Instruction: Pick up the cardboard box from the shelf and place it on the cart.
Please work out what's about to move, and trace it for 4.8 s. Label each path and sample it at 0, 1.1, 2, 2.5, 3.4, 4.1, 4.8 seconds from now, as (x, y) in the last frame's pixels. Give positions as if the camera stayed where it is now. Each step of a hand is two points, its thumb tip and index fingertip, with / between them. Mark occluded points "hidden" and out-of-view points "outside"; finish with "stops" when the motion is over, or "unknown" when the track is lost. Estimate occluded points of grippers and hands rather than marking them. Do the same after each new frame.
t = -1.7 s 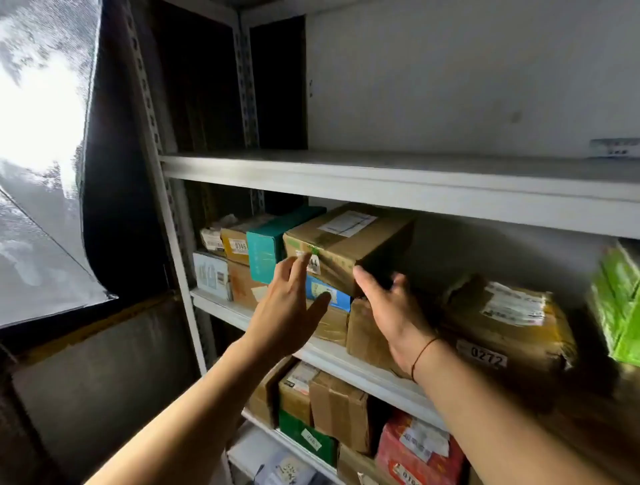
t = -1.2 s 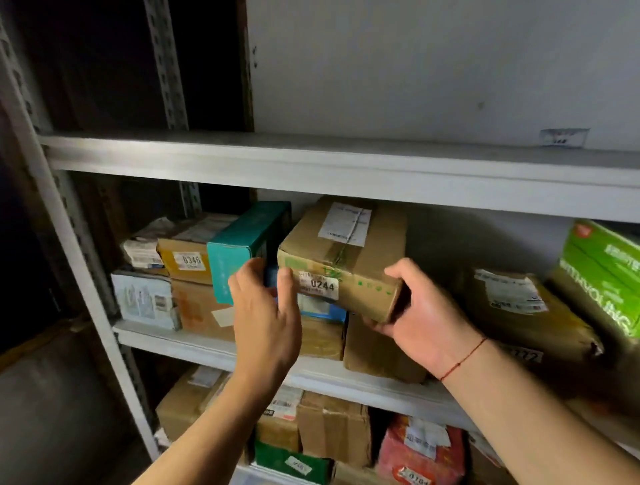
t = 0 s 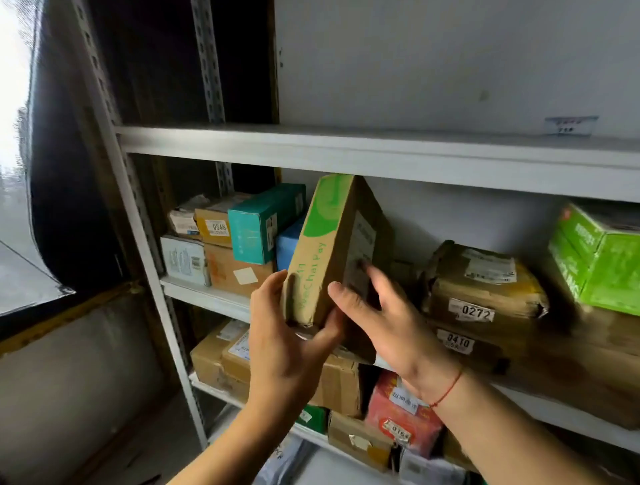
cardboard box with green print, label 0244: (335, 250) (376, 277) (314, 296) (392, 123) (412, 108) stops
blue shoebox: (289, 243) (289, 243) (289, 243) (289, 243) (289, 243) (309, 233) (306, 250)
left hand: (341, 314)/(289, 271) (298, 253)/(328, 256) (317, 392)/(335, 344) (337, 188)/(341, 121) (325, 172)/(323, 142) (304, 266)/(291, 231) (276, 294)/(278, 281)
right hand: (337, 281)/(345, 256) (460, 274)/(415, 271) (373, 315)/(350, 308) (490, 119)/(475, 101) (442, 159)/(475, 122) (328, 259)/(333, 225) (333, 317)/(335, 281)

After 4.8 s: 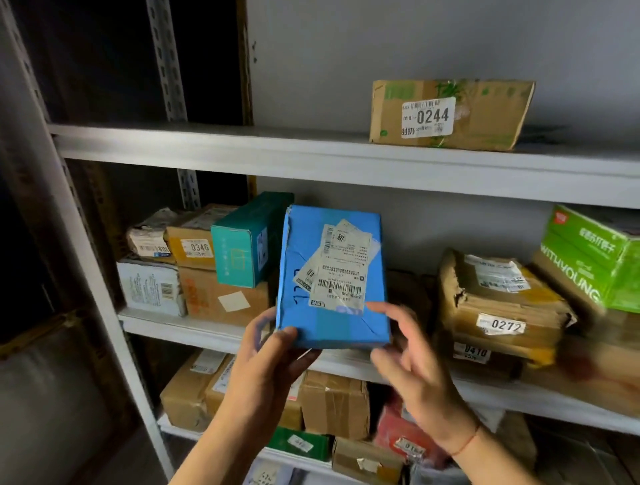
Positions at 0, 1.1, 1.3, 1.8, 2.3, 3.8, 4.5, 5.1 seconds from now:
blue shoebox: (332, 277) (319, 281) (329, 278) (230, 230) (299, 113) (313, 100) stops
long teal box: (248, 238) (248, 238) (248, 238) (248, 238) (248, 238) (312, 249) (314, 289) (322, 334)
left hand: (298, 331)/(288, 311) (297, 264)/(309, 224) (303, 270)/(282, 253) (199, 347)/(142, 276) (260, 118)/(223, 82) (325, 331)/(315, 283) (286, 304)/(296, 302) (249, 283)/(259, 285)
right hand: (368, 352)/(366, 310) (378, 289)/(357, 302) (382, 277)/(370, 267) (324, 311)/(333, 241) (362, 104)/(373, 68) (344, 286)/(342, 273) (373, 322)/(361, 303) (389, 334)/(369, 328)

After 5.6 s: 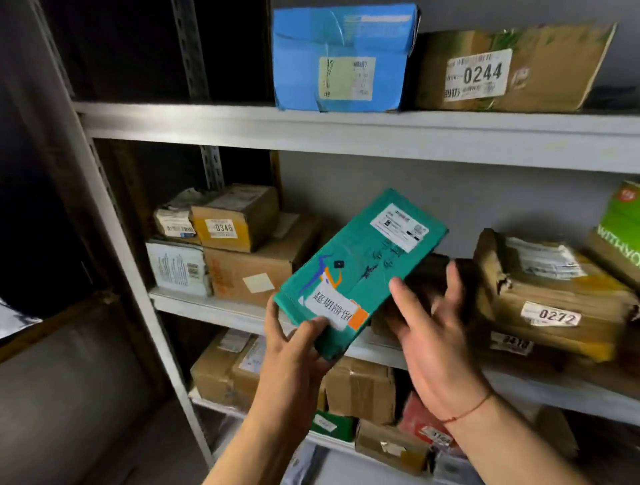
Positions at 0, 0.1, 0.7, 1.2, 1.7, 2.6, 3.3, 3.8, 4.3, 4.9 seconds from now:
long teal box: (360, 272) (368, 264) (363, 236) (311, 305) outside hidden hidden hidden hidden hidden
left hand: (329, 326)/(304, 290) (352, 323)/(330, 293) (345, 307)/(324, 257) (278, 369)/(266, 337) outside unknown
right hand: (388, 291)/(441, 258) (382, 293)/(406, 267) (393, 286)/(403, 241) (355, 339)/(350, 295) outside unknown

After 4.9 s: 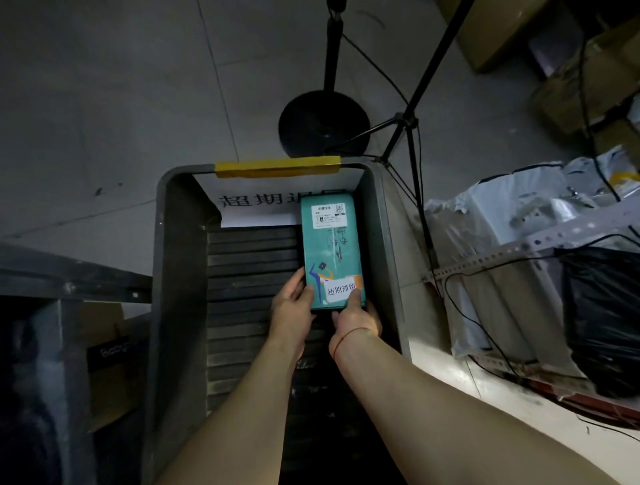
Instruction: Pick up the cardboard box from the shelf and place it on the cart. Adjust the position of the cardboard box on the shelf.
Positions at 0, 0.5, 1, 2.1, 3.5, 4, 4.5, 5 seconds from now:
long teal box: (332, 251) (335, 255) (359, 278) hidden hidden hidden hidden hidden
left hand: (312, 291)/(306, 270) (320, 289)/(305, 271) (300, 345)/(295, 343) unknown
right hand: (356, 290)/(354, 293) (359, 304)/(353, 309) (390, 336)/(378, 318) unknown

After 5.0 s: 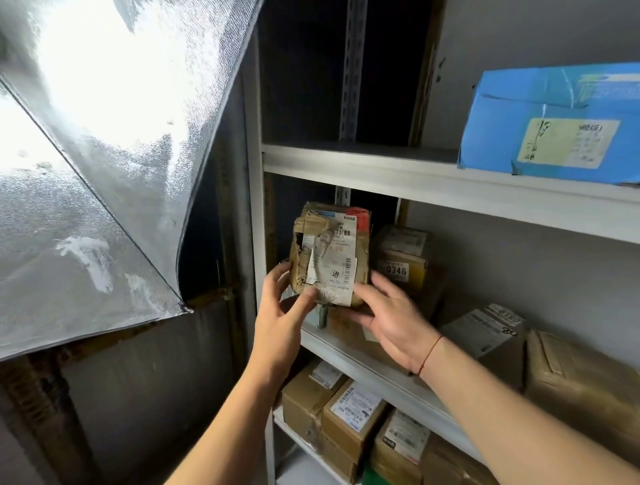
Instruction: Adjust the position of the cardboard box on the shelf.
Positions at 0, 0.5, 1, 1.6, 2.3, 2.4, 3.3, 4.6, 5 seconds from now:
small crumpled taped parcel: (330, 255) (318, 259) (334, 266) (318, 258) (302, 269) (289, 261) (423, 124) (415, 126) (415, 126)
small yellow-taped box, label 0346: (402, 258) (402, 258) (402, 258) (402, 258) (402, 258) (402, 258) (402, 258) (391, 262) (385, 264)
left hand: (318, 287)/(295, 262) (325, 288)/(291, 259) (302, 284)/(294, 273) (310, 296)/(268, 266) (318, 322)/(302, 279) (312, 324)/(297, 289) (402, 158)/(409, 101) (367, 292)/(358, 283) (339, 275)/(353, 251)
right hand: (353, 285)/(343, 270) (349, 285)/(353, 271) (360, 279)/(345, 272) (331, 280)/(347, 258) (334, 284)/(336, 252) (329, 299)/(332, 254) (430, 173)/(461, 130) (418, 307)/(429, 276) (438, 259)/(416, 265)

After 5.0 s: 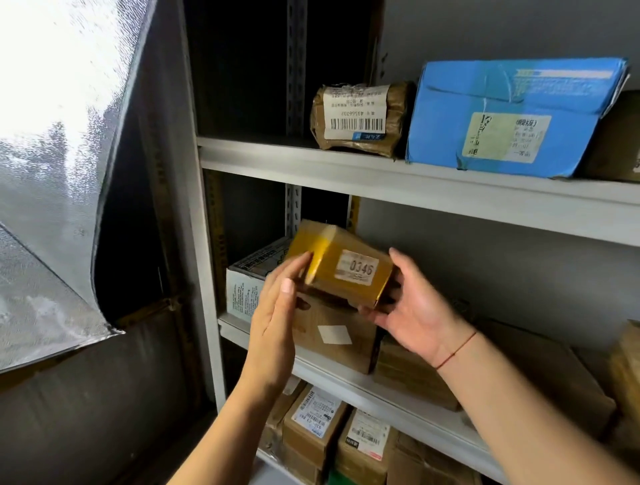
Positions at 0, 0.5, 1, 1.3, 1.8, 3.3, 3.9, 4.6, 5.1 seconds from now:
small yellow-taped box, label 0346: (338, 265) (371, 283) (293, 259) (201, 192) (252, 105) (272, 111) stops
cardboard box with orange print: (335, 332) (335, 332) (335, 332) (335, 332) (335, 332) (327, 324) (330, 295) (365, 281) (338, 275)
left hand: (290, 280)/(305, 253) (370, 331)/(362, 336) (314, 314)/(263, 267) (204, 255)/(168, 230) (231, 100)/(218, 101) (271, 306)/(273, 305) (262, 302)/(268, 287) (351, 342)/(347, 300) (274, 305)/(269, 264)
right hand: (391, 256)/(369, 263) (415, 252)/(389, 263) (340, 271)/(339, 253) (275, 245)/(271, 191) (273, 174)/(294, 115) (352, 355)/(378, 310) (365, 342)/(387, 297) (450, 267)/(436, 260) (377, 325)/(393, 277)

